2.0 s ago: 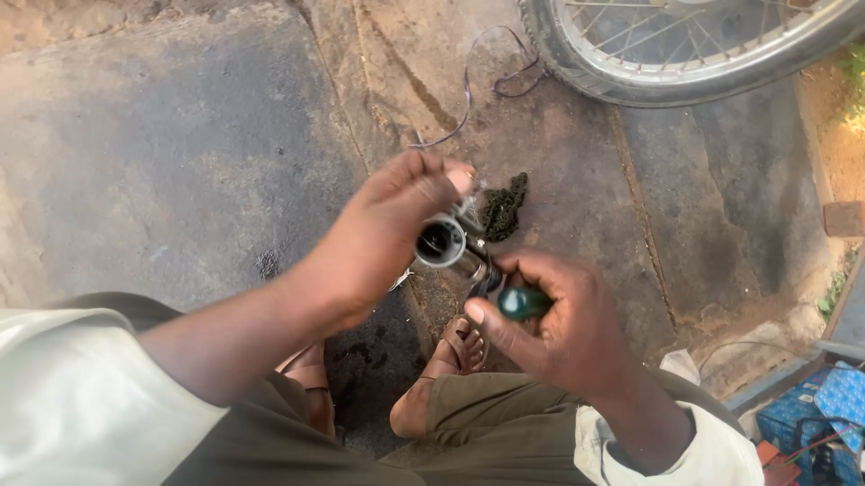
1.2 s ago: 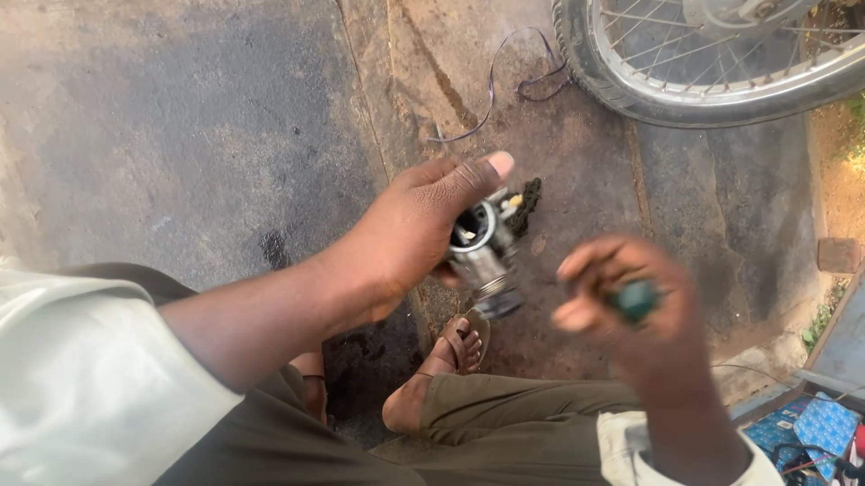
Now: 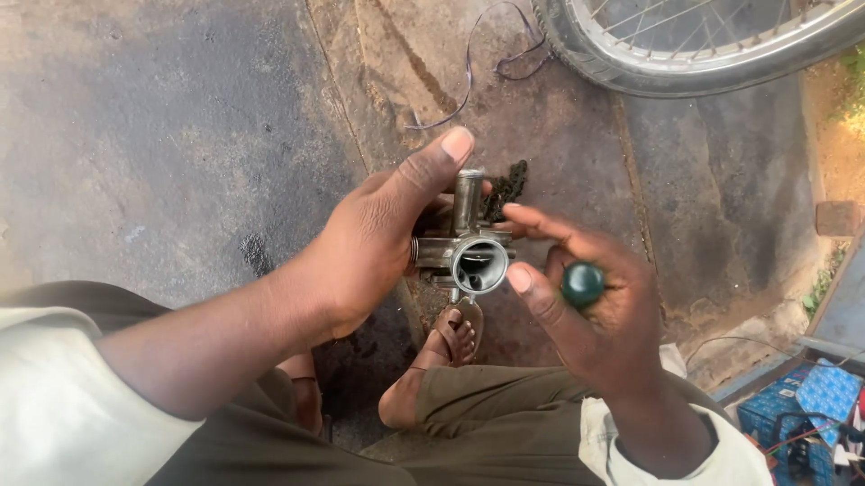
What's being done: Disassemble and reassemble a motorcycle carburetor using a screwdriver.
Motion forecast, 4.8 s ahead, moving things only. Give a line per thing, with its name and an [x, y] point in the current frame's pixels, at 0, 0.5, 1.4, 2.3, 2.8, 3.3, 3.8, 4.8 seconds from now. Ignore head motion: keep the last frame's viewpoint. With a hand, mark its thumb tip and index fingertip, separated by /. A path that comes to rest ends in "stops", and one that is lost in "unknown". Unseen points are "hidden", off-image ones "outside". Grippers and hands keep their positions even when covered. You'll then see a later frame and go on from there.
metal carburetor body: [466, 246] [484, 252] [467, 261] [439, 209] [440, 196] [444, 191] [436, 179] [381, 123]
green-handled screwdriver: [581, 283] [579, 279] [558, 271] [604, 270] [619, 315] [680, 361] [647, 341] [665, 330]
small brass jet: hidden hidden hidden hidden hidden hidden [455, 236] [417, 168]
left hand: [444, 139]/[481, 195] [481, 201]/[513, 221] [426, 198]/[469, 159] [388, 148]/[450, 122] [389, 141]/[445, 126] [411, 126]/[451, 124] [411, 125]/[432, 103] [400, 105]/[422, 116]
right hand: [520, 278]/[525, 242] [510, 258]/[518, 232] [498, 275]/[493, 245] [541, 263]/[532, 232] [590, 310]/[588, 264] [757, 385]/[774, 333] [693, 436]/[755, 398] [730, 333]/[706, 332]

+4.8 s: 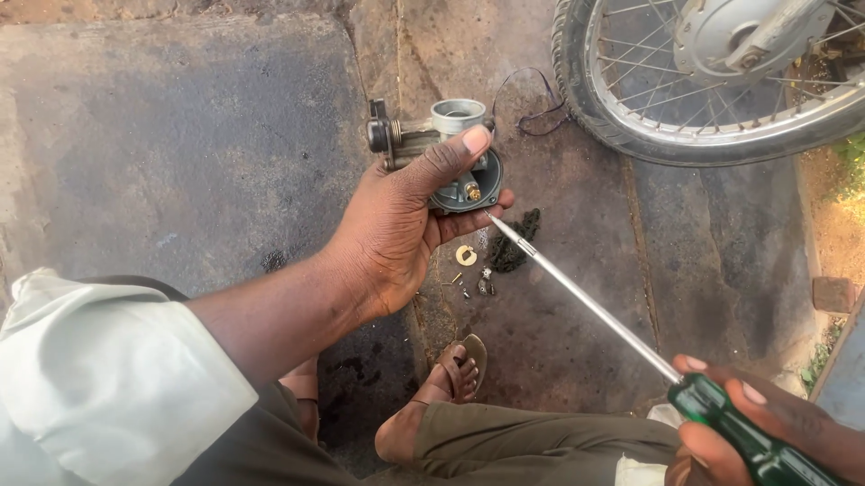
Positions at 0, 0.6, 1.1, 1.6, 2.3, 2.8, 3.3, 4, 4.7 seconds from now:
metal carburetor body: [446, 151] [438, 146] [443, 151] [401, 64] [391, 54] [381, 54] [385, 58] [394, 74] [408, 135]
green-handled screwdriver: [669, 374] [690, 353] [705, 338] [546, 282] [527, 284] [539, 282] [543, 284] [534, 293] [613, 284]
small brass jet: [473, 193] [484, 185] [485, 192] [444, 133] [435, 139] [434, 133] [438, 135] [443, 151] [447, 163]
left hand: [473, 138]/[477, 150] [457, 140]/[465, 149] [455, 130]/[471, 142] [463, 87]/[441, 67] [462, 85]/[440, 16] [450, 77]/[428, 11] [455, 81]/[436, 17] [457, 100]/[430, 31] [441, 125]/[434, 142]

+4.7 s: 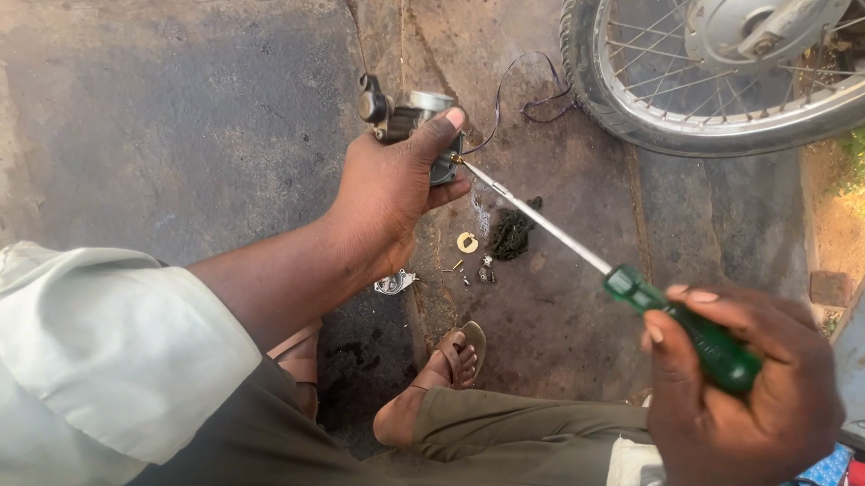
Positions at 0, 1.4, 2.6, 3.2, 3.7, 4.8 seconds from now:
metal carburetor body: [419, 128] [508, 233] [498, 224] [508, 231] [514, 243] [501, 235]
green-handled screwdriver: [624, 283] [614, 351] [628, 355] [602, 343] [709, 330] [670, 338]
small brass jet: [457, 158] [553, 290] [539, 270] [553, 290] [632, 287] [603, 300]
left hand: [453, 119]/[444, 136] [559, 253]/[554, 282] [529, 214]/[522, 223] [533, 216]/[539, 241] [516, 169]/[561, 215] [495, 161]/[539, 206]
right hand: [681, 310]/[724, 298] [551, 295]/[575, 283] [558, 301]/[575, 283] [534, 295]/[556, 272] [641, 300]/[637, 277] [599, 309]/[614, 293]

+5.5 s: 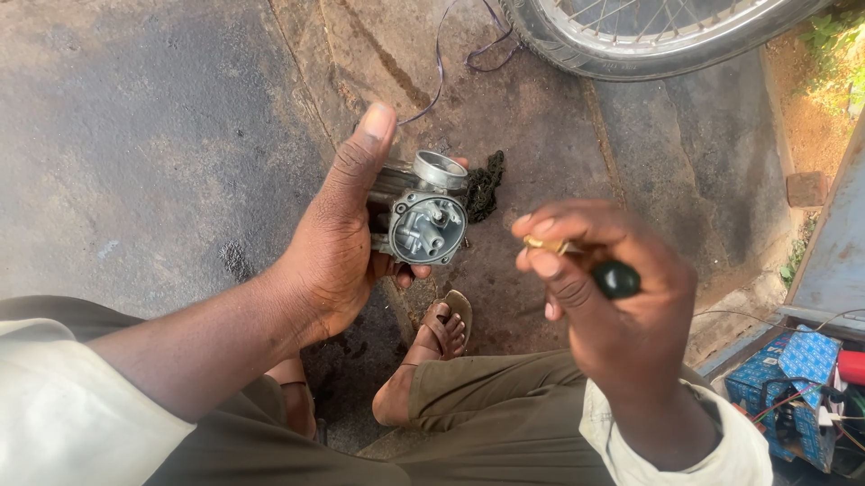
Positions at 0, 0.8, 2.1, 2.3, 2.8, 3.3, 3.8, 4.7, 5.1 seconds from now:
metal carburetor body: [424, 209] [427, 209] [484, 191] [485, 175] [396, 207] [387, 186] [388, 211] [401, 308] [516, 389]
green-handled screwdriver: [614, 279] [619, 280] [599, 275] [611, 272] [514, 252] hidden hidden [488, 301] [584, 366]
small brass jet: [546, 244] [559, 245] [541, 238] [552, 235] [473, 247] [441, 252] [424, 255] hidden hidden
left hand: [369, 122]/[458, 180] [377, 128]/[463, 175] [449, 198]/[479, 136] [446, 229]/[405, 87] [293, 145]/[397, 96] [340, 105]/[412, 132] [381, 152]/[411, 174] [328, 255]/[383, 213] outside/[503, 214]
right hand: [544, 257]/[545, 244] [550, 259]/[563, 247] [535, 249]/[541, 235] [550, 249]/[553, 229] [479, 201]/[469, 203] [438, 247]/[448, 259] [428, 242]/[441, 258] [426, 370]/[429, 225] [517, 371]/[531, 354]

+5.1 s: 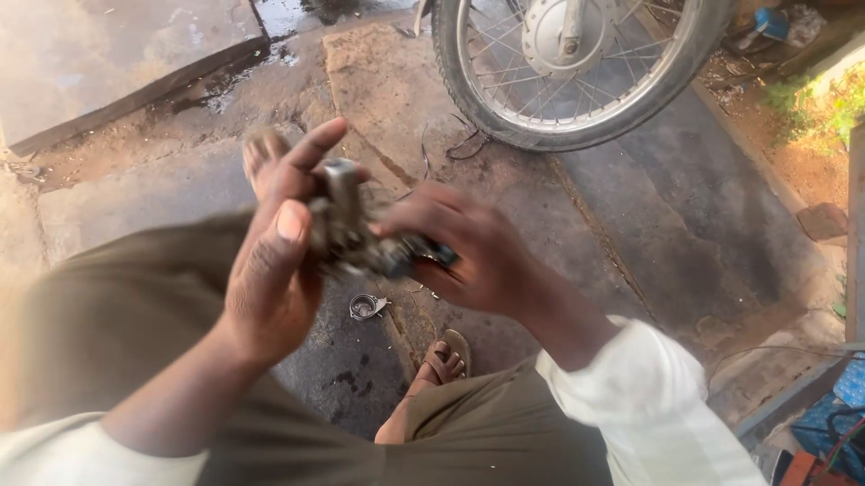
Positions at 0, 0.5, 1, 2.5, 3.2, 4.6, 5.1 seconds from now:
metal carburetor body: [349, 229] [398, 293] [400, 303] [375, 300] [401, 306] [292, 94] [284, 89]
green-handled screwdriver: [432, 252] [474, 272] [466, 260] [470, 222] [454, 220] [419, 237] [451, 258]
left hand: [289, 216]/[328, 129] [364, 242]/[406, 237] [377, 279]/[405, 267] [343, 235]/[386, 234] [364, 224]/[423, 234] [244, 35]/[293, 50] [237, 58]/[283, 40]
right hand: [389, 262]/[382, 233] [481, 284]/[446, 232] [487, 282]/[463, 238] [520, 201]/[522, 196] [477, 208]/[472, 201] [434, 260]/[438, 232] [466, 278]/[473, 254]

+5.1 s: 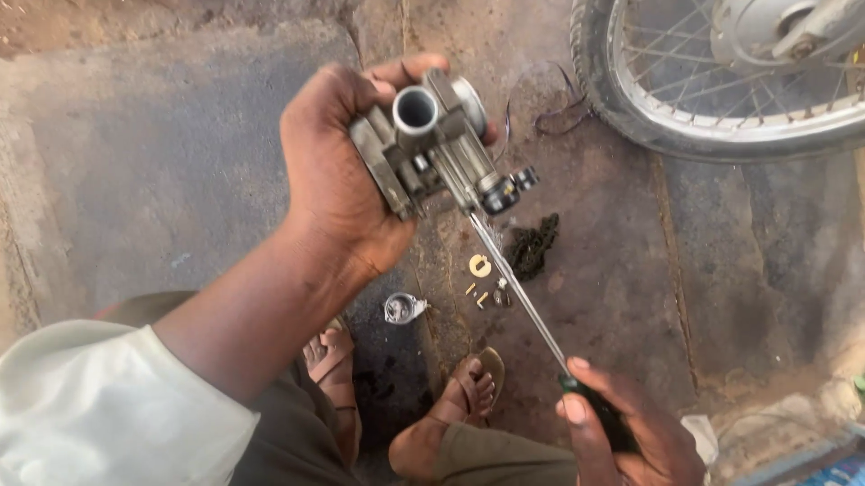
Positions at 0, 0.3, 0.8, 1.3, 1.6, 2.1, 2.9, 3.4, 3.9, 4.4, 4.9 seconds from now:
metal carburetor body: [432, 149] [427, 166] [422, 167] [435, 181] [415, 167] [422, 171] [426, 184] [425, 178] [418, 185] stops
green-handled screwdriver: [560, 362] [550, 366] [550, 364] [558, 372] [559, 369] [534, 371] [543, 372] [539, 374] [549, 368] [542, 360] [605, 339]
left hand: [377, 94]/[445, 66] [379, 105]/[429, 87] [372, 108]/[420, 93] [400, 131]/[425, 127] [368, 119]/[429, 92] [374, 120]/[436, 90] [380, 142]/[414, 125] [376, 138]/[411, 121] [372, 140]/[404, 123] [365, 140]/[409, 119] [368, 141]/[404, 138]
right hand: [579, 400]/[589, 366] [563, 408]/[575, 372] [557, 418]/[576, 386] [573, 424]/[580, 387] [575, 417]/[585, 375] [573, 413]/[520, 375] [587, 392]/[539, 381] [581, 392]/[530, 374] [615, 375]/[564, 354] [592, 392]/[554, 360] [661, 364]/[669, 355]

